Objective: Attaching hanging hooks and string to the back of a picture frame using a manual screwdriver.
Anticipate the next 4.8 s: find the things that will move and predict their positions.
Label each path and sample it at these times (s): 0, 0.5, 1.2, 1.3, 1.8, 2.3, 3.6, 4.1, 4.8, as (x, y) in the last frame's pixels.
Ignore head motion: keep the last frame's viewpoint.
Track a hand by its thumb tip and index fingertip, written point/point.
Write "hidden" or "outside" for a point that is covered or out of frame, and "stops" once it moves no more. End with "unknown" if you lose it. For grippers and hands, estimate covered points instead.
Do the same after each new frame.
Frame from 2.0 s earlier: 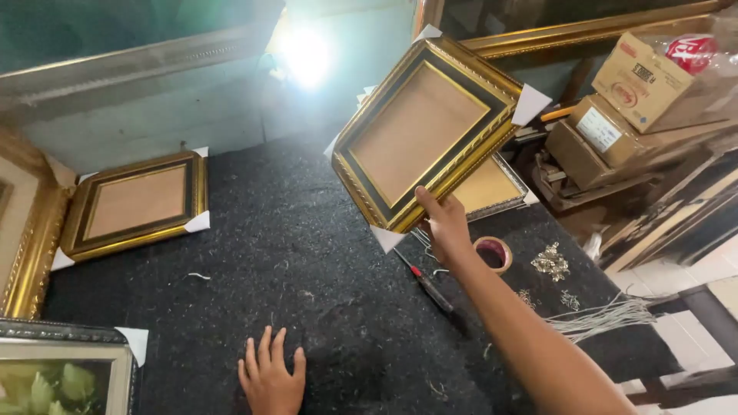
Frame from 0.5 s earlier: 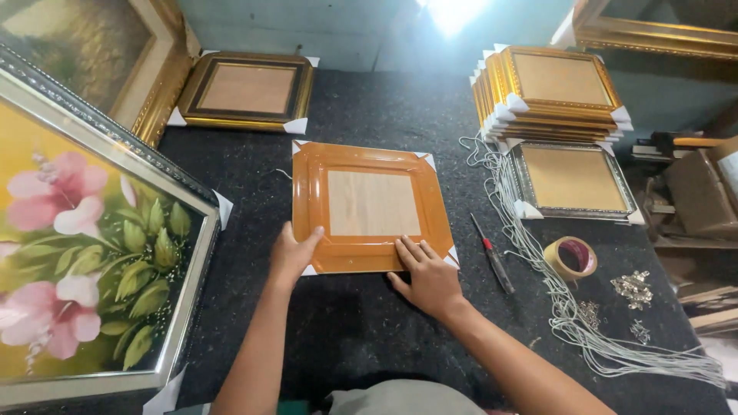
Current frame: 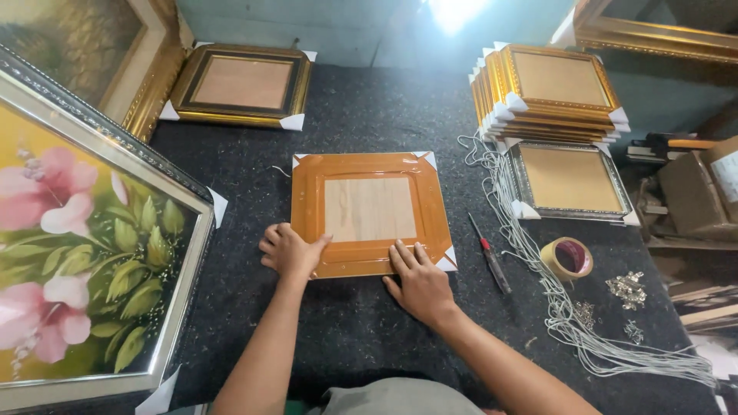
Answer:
gold and black picture frame with orange-brown back: (369, 211) (396, 172) (412, 183) (418, 177) (394, 234) (384, 244) stops
left hand: (327, 237)/(290, 229) (350, 145)/(318, 150) (431, 138)/(422, 91) (445, 139)/(435, 75) (361, 235)/(335, 201) (352, 244)/(331, 220) (293, 248)/(295, 238) (263, 254)/(272, 247) (230, 264)/(281, 275)
right hand: (387, 279)/(391, 248) (414, 217)/(413, 184) (466, 147)/(466, 137) (479, 134)/(481, 126) (478, 228)/(466, 234) (427, 257)/(439, 226) (437, 252)/(443, 228) (435, 253)/(442, 229) (439, 256)/(449, 231)

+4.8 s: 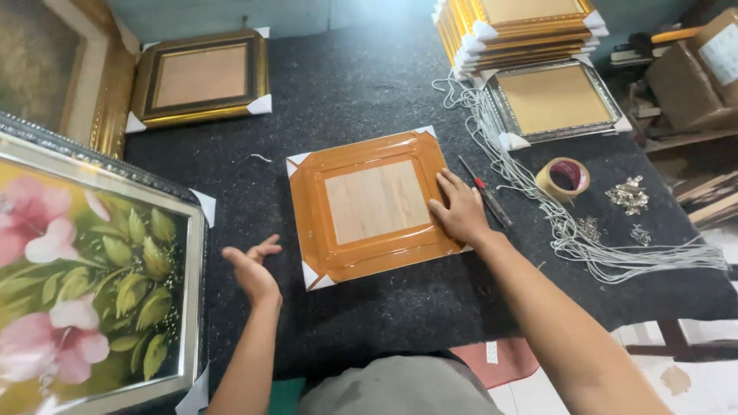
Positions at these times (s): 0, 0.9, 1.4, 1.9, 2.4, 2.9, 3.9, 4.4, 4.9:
small brass hanger plate: hidden hidden hidden hidden hidden hidden (580, 208) (552, 177) (520, 162)
small silver hanging ring: hidden hidden hidden hidden hidden hidden (650, 201) (557, 176) (522, 163)
left hand: (224, 253)/(279, 253) (556, 197)/(565, 226) (625, 218)/(631, 215) (605, 204)/(611, 199) (633, 209)/(627, 200) (615, 207)/(615, 209) (575, 210)/(573, 202) (553, 184)/(550, 179) (523, 170)/(516, 164)
right hand: (431, 202)/(437, 175) (655, 225)/(652, 220) (646, 209)/(642, 203) (645, 208)/(639, 205) (647, 204)/(647, 201) (645, 198)/(632, 198) (651, 205)/(655, 204) (562, 181)/(565, 170) (520, 164)/(520, 157)

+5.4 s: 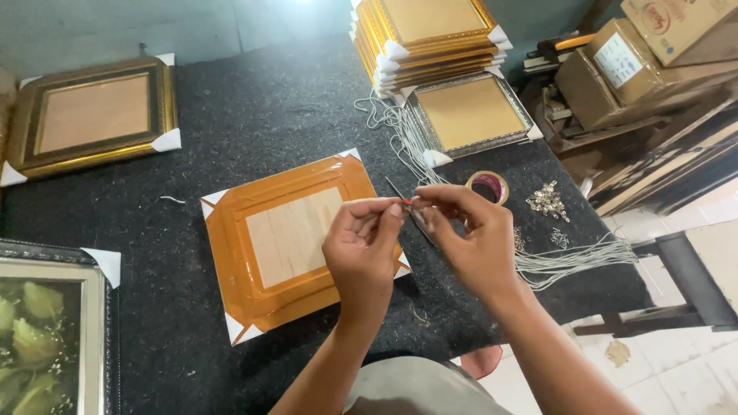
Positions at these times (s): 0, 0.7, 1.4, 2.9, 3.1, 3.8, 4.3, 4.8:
right hand: (423, 209)/(417, 193) (408, 204)/(412, 192) (415, 202)/(413, 192) (405, 213)/(401, 205) (399, 211)/(400, 203) (407, 206)/(408, 202) (414, 196)/(407, 197) (409, 203)/(409, 204)

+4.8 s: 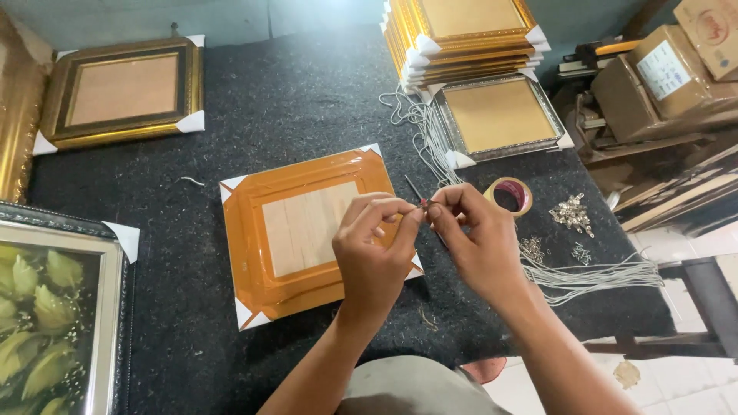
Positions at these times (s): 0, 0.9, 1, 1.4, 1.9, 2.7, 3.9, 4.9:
right hand: (431, 208)/(431, 209) (432, 208)/(428, 204) (430, 210)/(425, 206) (426, 217)/(425, 210) (429, 213)/(430, 208) (422, 209)/(422, 199) (424, 210)/(422, 193) (437, 208)/(432, 202)

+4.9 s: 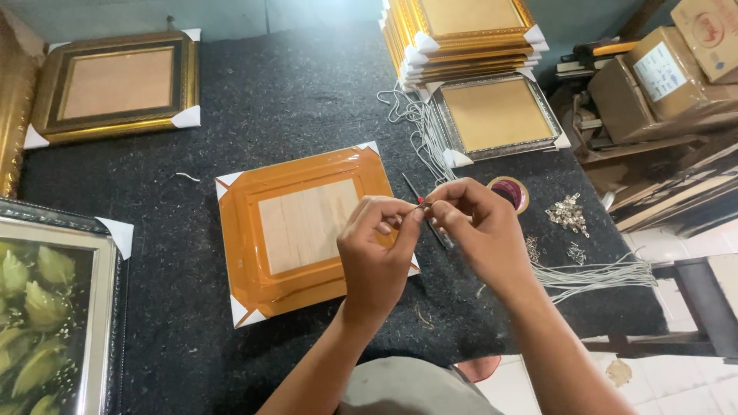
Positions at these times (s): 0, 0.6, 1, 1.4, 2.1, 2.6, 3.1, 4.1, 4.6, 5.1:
small brass hanger plate: (421, 209) (415, 208) (413, 211) (416, 213) (413, 210) (410, 212) (413, 214) (481, 241) (540, 238) (574, 225)
small silver hanging ring: (427, 207) (421, 206) (420, 209) (421, 212) (418, 210) (416, 211) (418, 215) (486, 243) hidden hidden
left hand: (418, 208)/(415, 210) (412, 211)/(410, 207) (412, 212)/(406, 209) (415, 214)/(413, 214) (408, 212)/(413, 216) (402, 214)/(414, 214) (407, 218)/(413, 220) (476, 244)/(480, 248) (532, 241)/(533, 246) (566, 228)/(566, 231)
right hand: (435, 207)/(430, 202) (424, 210)/(432, 206) (420, 211)/(428, 207) (424, 215)/(430, 215) (417, 216)/(415, 202) (420, 215)/(418, 204) (418, 220)/(412, 205) (481, 247)/(483, 233) (564, 239)/(562, 235) (558, 252)/(557, 248)

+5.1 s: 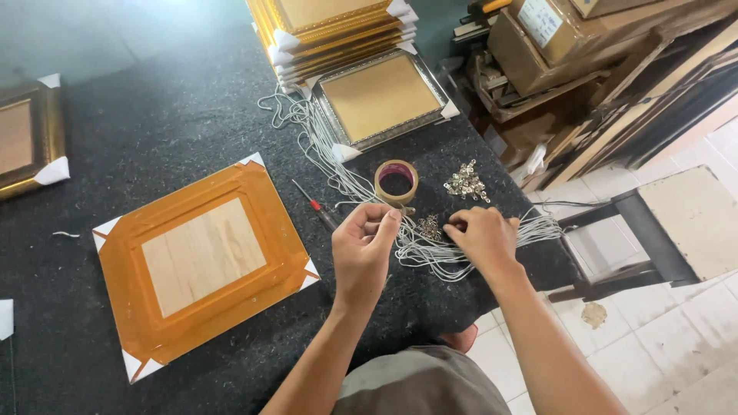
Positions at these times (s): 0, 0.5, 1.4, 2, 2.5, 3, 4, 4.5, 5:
small brass hanger plate: (407, 211) (363, 217) (223, 257) (206, 233) (202, 232) (208, 234) (211, 233) (221, 232) (215, 237)
small metal screw: hidden hidden (254, 245) (229, 228) (215, 229) (219, 231) (225, 236) (226, 232) (215, 237)
left hand: (398, 217)/(403, 219) (355, 220)/(361, 222) (203, 265)/(221, 261) (188, 240)/(207, 236) (185, 235)/(209, 231) (195, 233)/(218, 230) (196, 235)/(219, 232) (204, 235)/(226, 230) (205, 237)/(226, 236)
right hand: (451, 229)/(450, 224) (430, 218)/(433, 219) (252, 253)/(259, 240) (227, 238)/(233, 223) (216, 235)/(219, 221) (220, 243)/(218, 219) (224, 249)/(226, 205) (232, 234)/(222, 226) (221, 238)/(209, 234)

